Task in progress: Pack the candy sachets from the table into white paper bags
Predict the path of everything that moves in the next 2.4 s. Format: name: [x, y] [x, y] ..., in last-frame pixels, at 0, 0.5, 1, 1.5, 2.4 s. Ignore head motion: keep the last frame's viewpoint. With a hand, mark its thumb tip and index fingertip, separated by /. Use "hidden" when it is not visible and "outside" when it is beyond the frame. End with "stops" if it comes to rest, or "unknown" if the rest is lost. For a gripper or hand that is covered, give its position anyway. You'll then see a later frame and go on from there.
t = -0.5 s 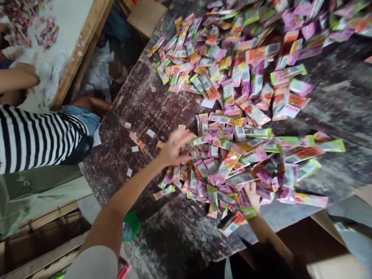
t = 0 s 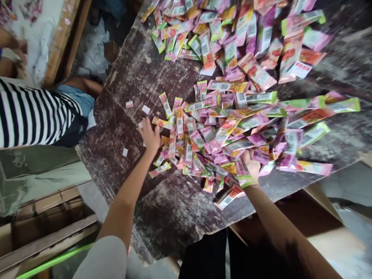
bunch of colorful candy sachets: [212, 139] [221, 137] [248, 153] [298, 204] [263, 214]
left hand: [158, 125]/[148, 115] [185, 135]/[176, 115] [233, 157]/[221, 130] [311, 254]/[324, 243] [281, 272]/[285, 249]

